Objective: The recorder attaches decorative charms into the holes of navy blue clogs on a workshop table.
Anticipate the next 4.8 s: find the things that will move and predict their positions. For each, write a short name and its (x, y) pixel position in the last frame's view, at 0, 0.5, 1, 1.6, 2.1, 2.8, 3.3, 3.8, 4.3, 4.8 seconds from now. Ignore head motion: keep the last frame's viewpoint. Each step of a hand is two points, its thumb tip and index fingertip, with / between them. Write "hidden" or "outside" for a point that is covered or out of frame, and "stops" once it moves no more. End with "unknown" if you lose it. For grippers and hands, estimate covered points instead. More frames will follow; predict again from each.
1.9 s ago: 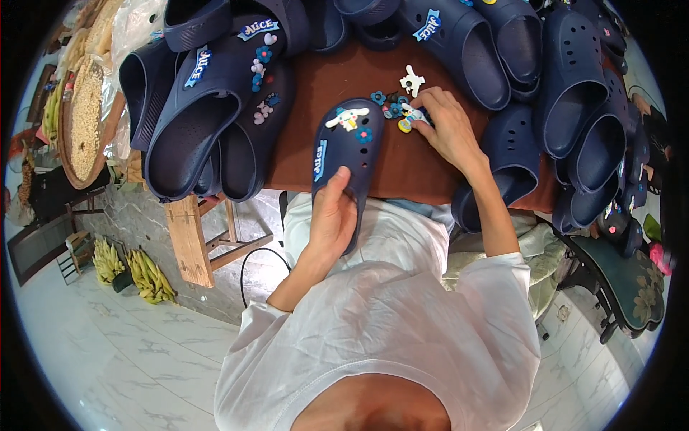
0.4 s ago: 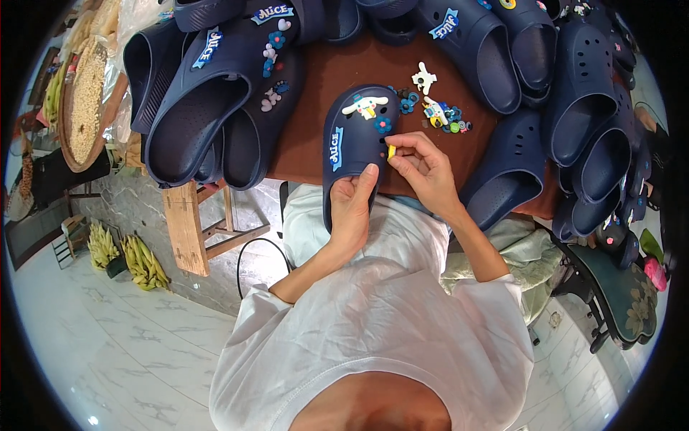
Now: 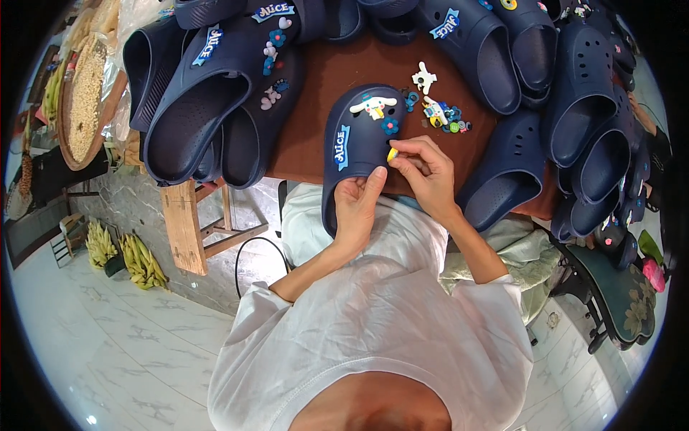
navy blue clog with Alice label: (361, 145) (359, 151) (357, 150) (357, 148) (354, 146) (344, 154) (362, 158) (363, 158) (364, 158) (368, 161)
round yellow charm: (393, 155) (391, 161) (384, 158) (385, 155) (378, 155) (359, 169) (385, 170) (386, 167) (390, 171) (402, 178)
small black and cream lettering charm: hidden hidden hidden hidden hidden hidden hidden (414, 135) (405, 131) (388, 135)
left hand: (379, 167)/(382, 158) (379, 172)/(383, 162) (374, 167)/(379, 159) (369, 165)/(378, 156) (383, 159)/(379, 148) (363, 171)/(348, 156) (387, 175)/(383, 164) (388, 167)/(378, 152) (394, 172)/(388, 156) (404, 182)/(402, 175)
right hand: (393, 162)/(390, 145) (391, 165)/(392, 153) (389, 164)/(386, 149) (390, 164)/(388, 143) (394, 164)/(385, 143) (427, 107)/(424, 93) (412, 97)/(415, 89) (416, 145)/(421, 137) (414, 142)/(414, 133) (399, 147)/(399, 138)

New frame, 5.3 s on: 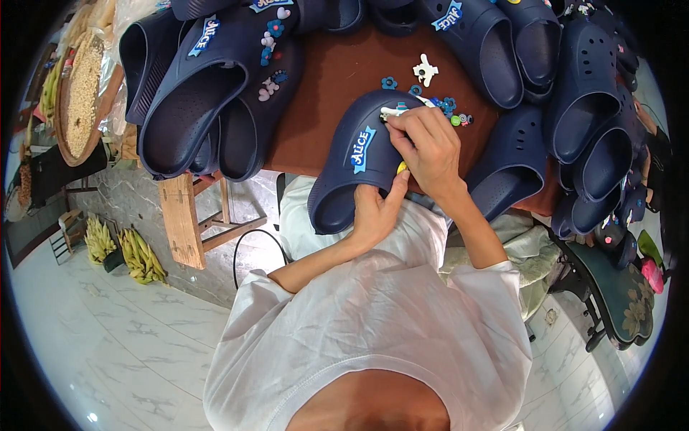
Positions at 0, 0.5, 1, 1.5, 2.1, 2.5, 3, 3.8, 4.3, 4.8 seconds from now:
navy blue clog with Alice label: (368, 154) (368, 154) (363, 150) (364, 153) (362, 171) (362, 173) (358, 161) stops
round yellow charm: (403, 167) (402, 169) (401, 162) (406, 170) (402, 191) (401, 192) (396, 184) (400, 184) (396, 179) (401, 184)
small black and cream lettering charm: (384, 117) (385, 123) (381, 114) (386, 123) (404, 151) (403, 154) (388, 134) stops
left hand: (402, 174)/(404, 170) (400, 176)/(401, 169) (391, 159)/(395, 149) (380, 156)/(385, 139) (394, 188)/(394, 175) (397, 195)/(398, 184) (378, 170)/(378, 154) (382, 170)/(381, 151) (377, 163)/(379, 145) (385, 170)/(383, 148)
right hand: (393, 131)/(395, 123) (397, 145)/(393, 126) (392, 120)/(395, 112) (397, 124)/(399, 115) (407, 153)/(409, 113) (403, 155)/(402, 108) (421, 123)/(419, 107) (408, 129)/(416, 121) (404, 142)/(408, 127) (395, 141)/(408, 130)

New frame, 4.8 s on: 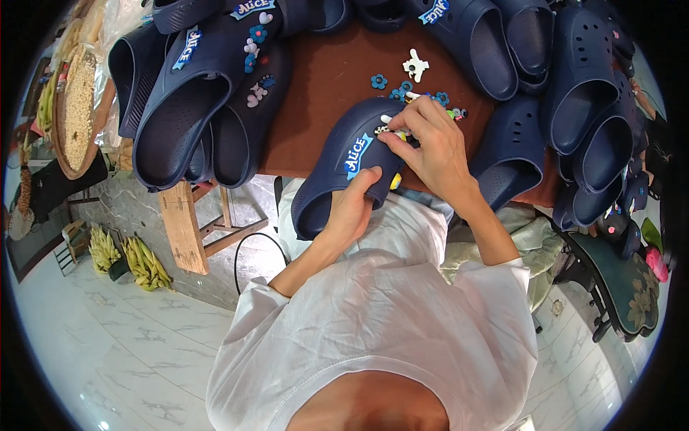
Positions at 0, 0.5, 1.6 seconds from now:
navy blue clog with Alice label: (353, 161) (354, 160) (356, 138)
round yellow charm: (395, 182) (395, 181) (381, 162)
small black and cream lettering charm: (382, 131) (382, 130) (365, 111)
left hand: (377, 169)/(375, 147) (377, 168)/(376, 147) (354, 143)/(361, 127)
right hand: (387, 139)/(399, 128) (394, 139)/(405, 126) (421, 137)/(431, 109)

